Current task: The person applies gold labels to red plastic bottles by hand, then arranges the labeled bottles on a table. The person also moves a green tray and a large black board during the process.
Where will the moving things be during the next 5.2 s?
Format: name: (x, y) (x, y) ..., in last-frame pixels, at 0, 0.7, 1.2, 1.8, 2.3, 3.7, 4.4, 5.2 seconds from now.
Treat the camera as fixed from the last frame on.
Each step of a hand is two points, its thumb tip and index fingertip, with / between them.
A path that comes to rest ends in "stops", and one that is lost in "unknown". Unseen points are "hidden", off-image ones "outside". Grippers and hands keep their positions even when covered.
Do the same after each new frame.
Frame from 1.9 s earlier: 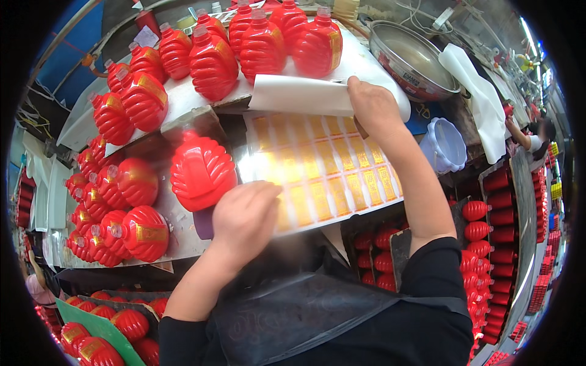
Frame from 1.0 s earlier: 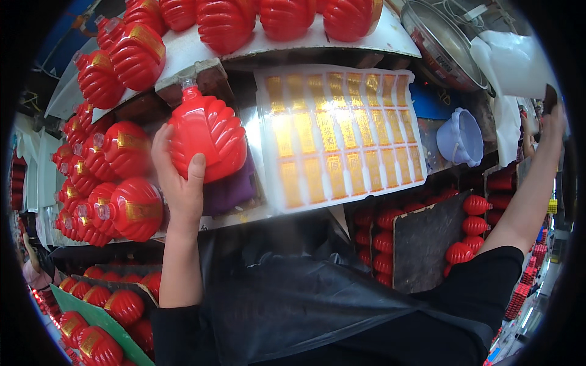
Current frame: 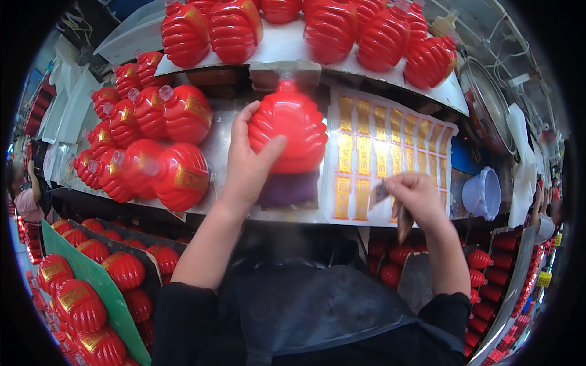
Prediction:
dark brown scraper: (404, 222) (364, 193) (323, 165) (339, 180) (332, 186) (335, 165) (333, 166) (288, 142)
gold label with Chinese characters: (379, 193) (293, 128) stops
left hand: (284, 138)/(259, 105) (289, 111)/(271, 89) (293, 138)/(284, 96) (281, 140)/(269, 99) (285, 145)/(270, 100) (282, 131)/(272, 90) (290, 136)/(284, 96) (277, 121)/(270, 91)
right hand: (387, 185)/(381, 190) (309, 175)/(300, 158) (302, 126)/(299, 100) (307, 146)/(312, 97) (301, 150)/(312, 98) (308, 130)/(315, 87) (301, 137)/(299, 96) (303, 141)/(294, 133)

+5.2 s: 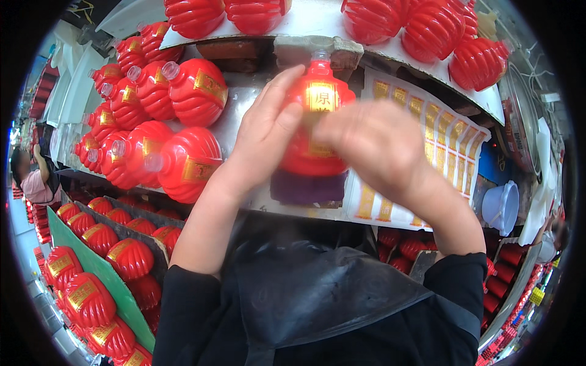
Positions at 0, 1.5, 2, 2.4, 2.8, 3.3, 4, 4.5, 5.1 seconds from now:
red ribbed plastic bottle: (318, 124) (318, 122) (317, 129) (318, 138) (316, 140) (317, 140) (317, 139) (320, 140) (313, 124)
dark brown scraper: (320, 139) (360, 69) (363, 166) (362, 174) (364, 176) (365, 176) (366, 170) (338, 91) (344, 134)
gold label with Chinese characters: (320, 114) (323, 119) (320, 130) (321, 144) (321, 150) (323, 152) (323, 148) (322, 149) (318, 118)
left hand: (306, 109)/(298, 69) (314, 103)/(300, 76) (318, 90)/(304, 83) (328, 132)/(305, 97) (333, 141)/(307, 102) (324, 112)/(308, 104) (314, 101)/(308, 91) (294, 96)/(307, 89) (285, 75)/(294, 73)
right hand: (338, 139)/(329, 130) (362, 52)/(353, 40) (338, 111)/(347, 81) (336, 108)/(336, 92) (334, 111)/(335, 95) (332, 111)/(334, 97) (338, 126)/(349, 90) (343, 90)/(339, 62) (350, 148)/(349, 138)

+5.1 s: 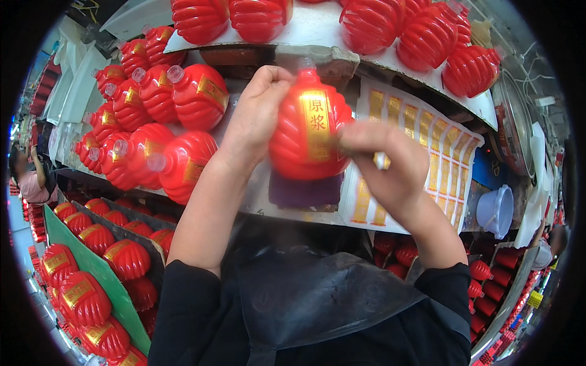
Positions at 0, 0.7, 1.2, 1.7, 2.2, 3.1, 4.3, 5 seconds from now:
red ribbed plastic bottle: (310, 130) (314, 137) (315, 127) (315, 126) (312, 125) (312, 126) (330, 159) (479, 84)
dark brown scraper: (341, 139) (339, 90) (301, 180) (324, 186) (347, 117) (329, 82) (403, 153) (442, 282)
gold label with Chinese characters: (316, 124) (321, 139) (319, 124) (317, 124) (317, 123) (315, 125) hidden (494, 96)
left hand: (285, 82)/(293, 81) (289, 87)/(297, 84) (283, 79)/(292, 78) (302, 146)/(279, 111) (308, 151)/(277, 111) (284, 85)/(296, 82) (351, 132)/(354, 119) (509, 67)/(503, 63)
right hand: (346, 153)/(345, 142) (338, 93)/(331, 66) (318, 196)/(311, 191) (344, 188)/(342, 182) (357, 117)/(355, 99) (336, 79)/(334, 60) (407, 160)/(414, 140) (457, 271)/(455, 267)

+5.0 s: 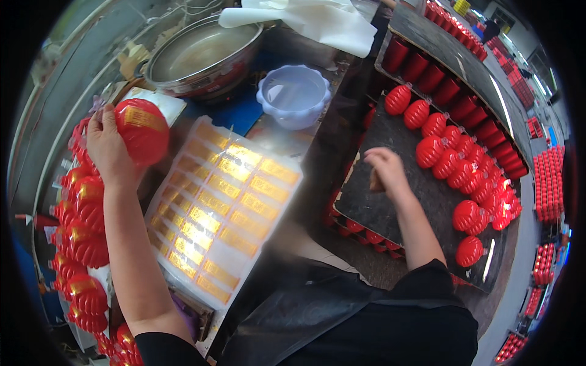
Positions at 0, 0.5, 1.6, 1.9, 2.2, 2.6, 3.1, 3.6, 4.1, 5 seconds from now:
red ribbed plastic bottle: (429, 151) (429, 153) (198, 307) (150, 303) (155, 302) stops
dark brown scraper: (376, 180) hidden (198, 278) (186, 302) (219, 276) (198, 287) (166, 304) (164, 305) (163, 306) (181, 309)
gold label with Chinese characters: (211, 288) (211, 288) (211, 288) (211, 288) (211, 288) (211, 288) (141, 295) (147, 309) stops
left hand: (107, 106)/(112, 104) (110, 102)/(94, 102) (176, 346)/(172, 283) (143, 326)/(136, 307) (146, 320)/(137, 308) (148, 320)/(133, 310) (153, 317)/(129, 310) (137, 306)/(123, 300) (154, 312)/(127, 302) (160, 318)/(128, 304)
right hand: (369, 157)/(365, 157) (439, 143)/(449, 135) (143, 272)/(145, 259) (145, 300)/(142, 283) (188, 267)/(188, 256) (253, 288)/(241, 287) (137, 291)/(140, 290) (178, 326)/(164, 326) (145, 303)/(129, 296) (162, 313)/(128, 286)

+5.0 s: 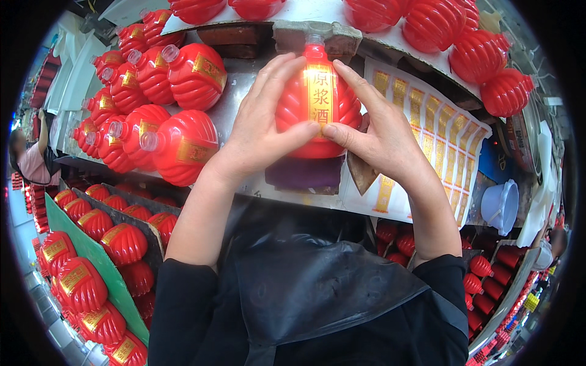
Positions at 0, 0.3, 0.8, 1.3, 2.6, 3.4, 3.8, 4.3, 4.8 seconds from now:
dark brown scraper: (362, 169) (365, 169) (367, 167) (363, 170) (366, 156) (300, 158) (310, 170) (327, 44) (327, 98)
gold label with Chinese characters: (320, 98) (320, 99) (322, 97) (319, 99) (325, 107) (323, 104) (322, 102) (323, 108) (321, 112)
left hand: (312, 127)/(299, 61) (305, 123)/(288, 53) (292, 105)/(297, 57) (300, 128)/(298, 71) (315, 119)/(318, 62) (293, 93)/(298, 59) (299, 93)/(298, 56) (296, 107)/(292, 53) (288, 80)/(297, 51)
right hand: (325, 131)/(340, 62) (324, 125)/(345, 60) (347, 114)/(351, 69) (333, 126)/(348, 73) (336, 123)/(339, 76) (319, 174)/(306, 170) (329, 177)/(322, 178) (328, 40)/(326, 23) (344, 114)/(341, 105)

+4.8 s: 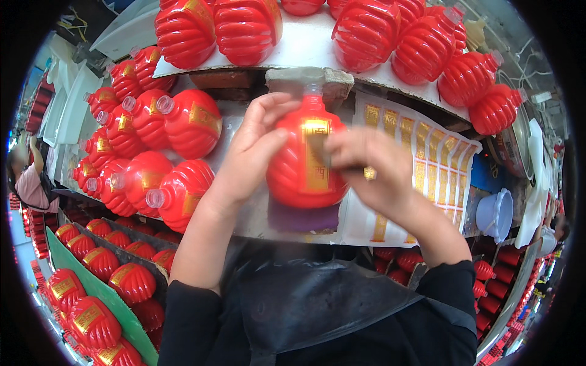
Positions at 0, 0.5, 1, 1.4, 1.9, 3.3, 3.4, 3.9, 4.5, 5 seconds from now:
red ribbed plastic bottle: (308, 156) (312, 168) (311, 169) (312, 175) (312, 171) (307, 158) (306, 158) (308, 170) stops
dark brown scraper: (322, 149) (337, 106) (340, 126) (325, 128) (361, 141) (298, 220) (296, 224) (362, 144) (351, 149) (337, 172)
gold label with Chinese characters: (316, 156) (316, 172) (318, 176) (319, 186) (317, 180) (310, 159) (310, 162) (321, 175) (328, 178) (327, 187)
left hand: (283, 132)/(290, 98) (287, 124)/(297, 107) (301, 143)/(293, 105) (323, 170)/(294, 91) (319, 130)/(303, 94) (298, 97)/(304, 97) (296, 97)/(300, 97) (297, 108)/(296, 102) (303, 115)/(299, 108) (298, 113)/(296, 106)
right hand: (339, 161)/(336, 157) (342, 108)/(344, 83) (339, 123)/(344, 98) (328, 131)/(326, 100) (370, 145)/(372, 139) (327, 211)/(316, 210) (324, 218)/(313, 218) (351, 152)/(357, 127) (353, 163)/(350, 144) (344, 155)/(350, 132)

